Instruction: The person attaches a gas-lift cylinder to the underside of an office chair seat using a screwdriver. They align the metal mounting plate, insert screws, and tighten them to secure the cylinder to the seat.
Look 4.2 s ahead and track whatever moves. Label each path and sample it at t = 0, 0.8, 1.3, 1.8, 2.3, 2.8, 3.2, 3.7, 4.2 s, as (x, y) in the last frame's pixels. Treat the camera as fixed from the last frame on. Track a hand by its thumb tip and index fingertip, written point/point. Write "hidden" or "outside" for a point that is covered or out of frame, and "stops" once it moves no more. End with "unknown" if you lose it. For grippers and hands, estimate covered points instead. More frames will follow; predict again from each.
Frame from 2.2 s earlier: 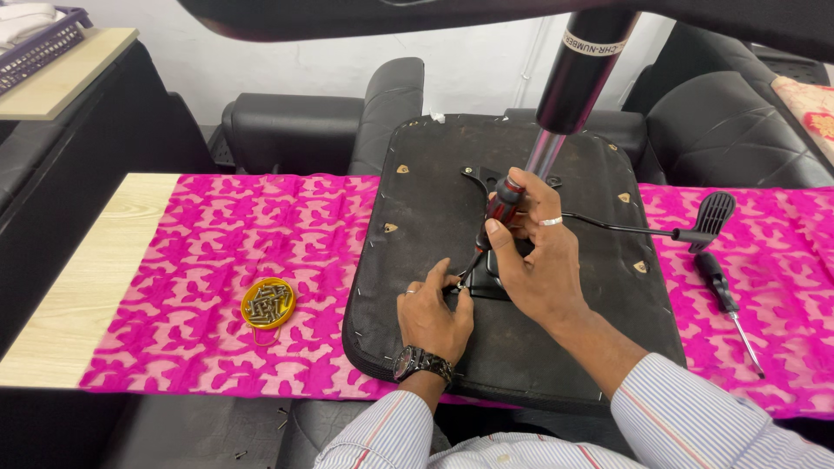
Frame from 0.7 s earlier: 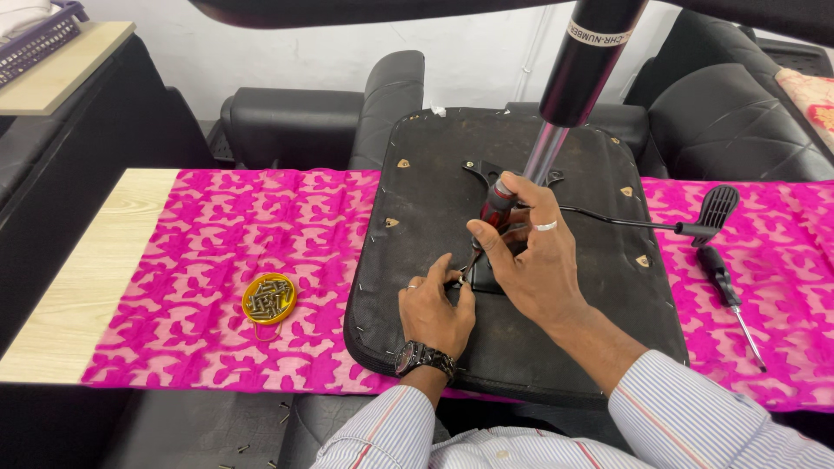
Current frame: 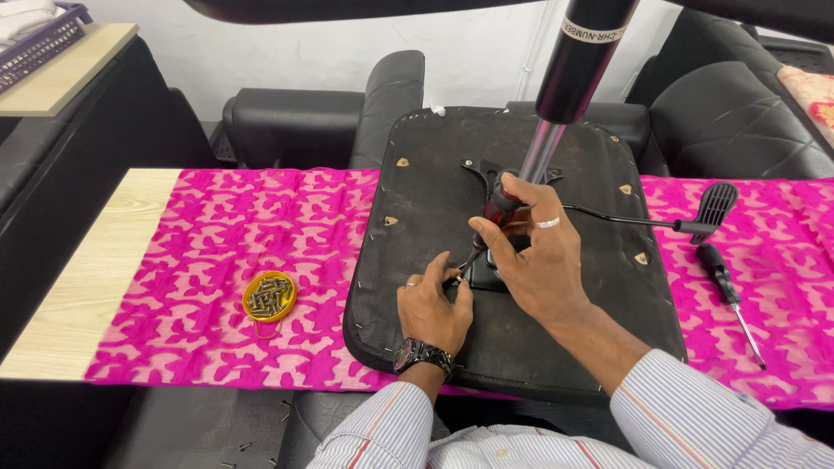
red and black screwdriver: (490, 221) (485, 217) (477, 215) (474, 214) (479, 218) (471, 217) (471, 216) (460, 213) (462, 217)
right hand: (480, 225)/(505, 181) (472, 221)/(496, 176) (468, 218)/(485, 170) (467, 217)/(485, 173) (465, 224)/(487, 178) (455, 224)/(479, 180) (455, 218)/(481, 173) (451, 210)/(466, 164) (460, 210)/(476, 162)

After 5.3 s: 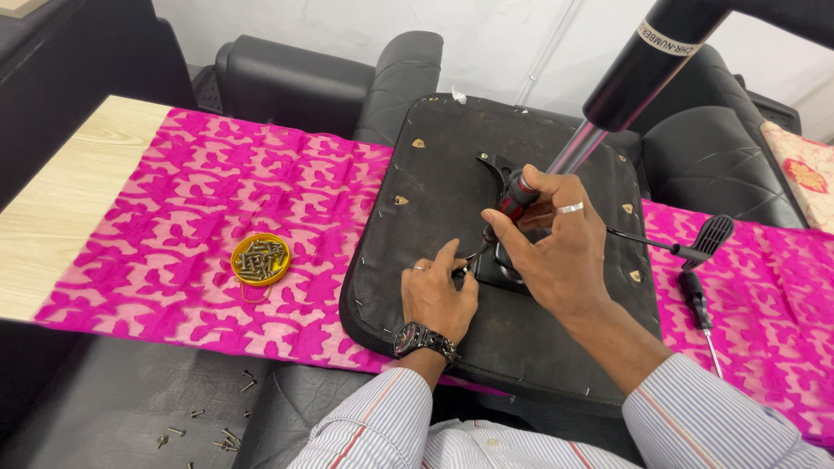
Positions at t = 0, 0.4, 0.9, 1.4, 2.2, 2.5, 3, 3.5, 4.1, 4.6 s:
right hand: (493, 217)/(526, 174) (496, 227)/(534, 193) (492, 230)/(537, 195) (507, 225)/(544, 190) (493, 217)/(530, 181) (488, 215)/(520, 179) (490, 210)/(518, 173) (493, 211)/(521, 167) (487, 223)/(523, 185) (505, 215)/(543, 183)

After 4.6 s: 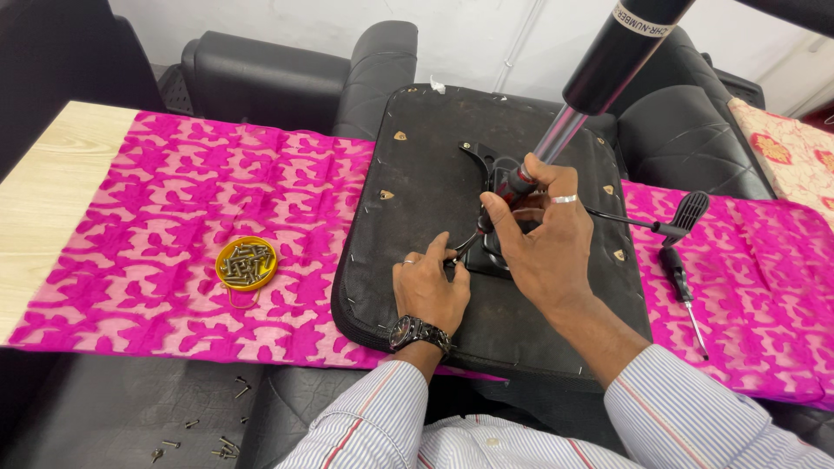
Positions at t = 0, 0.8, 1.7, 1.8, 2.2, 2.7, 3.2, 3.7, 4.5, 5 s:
right hand: (493, 200)/(529, 166) (492, 202)/(524, 167) (494, 203)/(521, 163) (487, 204)/(520, 164) (478, 200)/(513, 164) (485, 196)/(515, 160) (495, 195)/(524, 156) (505, 199)/(532, 165) (486, 208)/(517, 167) (491, 211)/(518, 167)

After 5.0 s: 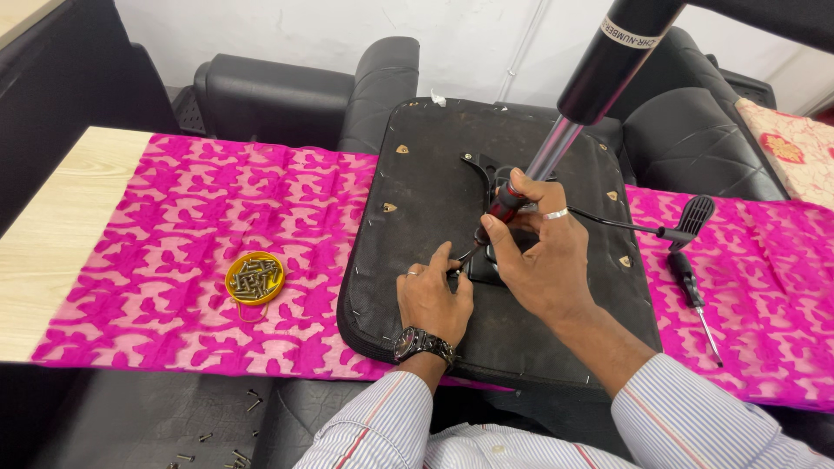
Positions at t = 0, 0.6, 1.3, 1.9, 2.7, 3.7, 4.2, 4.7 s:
right hand: (489, 219)/(513, 175) (483, 217)/(507, 178) (491, 215)/(516, 180) (486, 212)/(514, 174) (501, 205)/(531, 169) (507, 203)/(535, 170) (500, 204)/(528, 172) (495, 204)/(522, 169)

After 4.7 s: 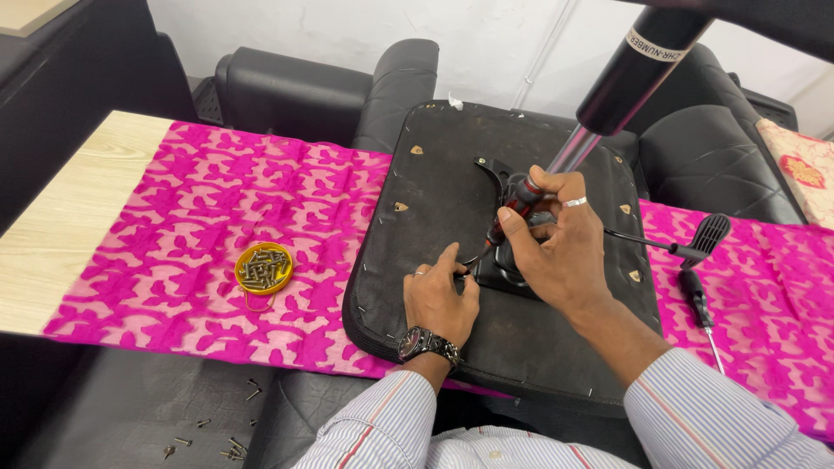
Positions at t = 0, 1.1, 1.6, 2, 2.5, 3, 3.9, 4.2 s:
red and black screwdriver: (506, 219) (499, 218) (493, 217) (512, 211) (527, 214) stops
small metal screw: hidden hidden hidden hidden hidden hidden (309, 229) (359, 237)
left hand: (468, 280)/(454, 246) (467, 280)/(454, 246) (468, 280)/(454, 246) (468, 280)/(455, 246) (331, 256)/(322, 243) (273, 264)/(257, 259) (314, 239)/(310, 233) (355, 243)/(361, 243)
right hand: (505, 210)/(534, 177) (498, 205)/(525, 169) (483, 207)/(512, 175) (508, 192)/(543, 155) (545, 179)/(576, 162) (545, 183)/(575, 164) stops

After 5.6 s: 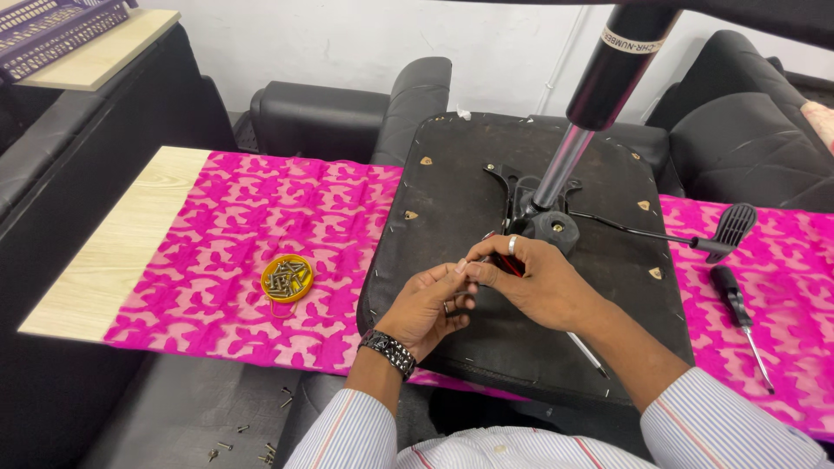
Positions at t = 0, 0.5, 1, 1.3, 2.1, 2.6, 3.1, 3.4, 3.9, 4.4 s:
red and black screwdriver: (545, 302) (563, 326) (550, 344) (549, 358) (642, 363) (645, 359) (643, 349) stops
small metal screw: (463, 266) (490, 283) (489, 303) (478, 315) (554, 316) (576, 300) (574, 301) hidden hidden hidden
left hand: (464, 264)/(473, 280) (490, 277)/(495, 304) (486, 293)/(491, 298) (479, 316)/(482, 304) (561, 323)/(556, 307) (575, 301)/(574, 296) (575, 303)/(572, 296) (575, 305)/(569, 297) (569, 315)/(568, 307) (574, 305)/(573, 301)
right hand: (471, 269)/(468, 268) (494, 292)/(497, 297) (487, 311)/(486, 312) (485, 315)/(486, 324) (604, 322)/(591, 297) (608, 313)/(599, 293) (607, 305)/(598, 290) (613, 301)/(606, 285) stops

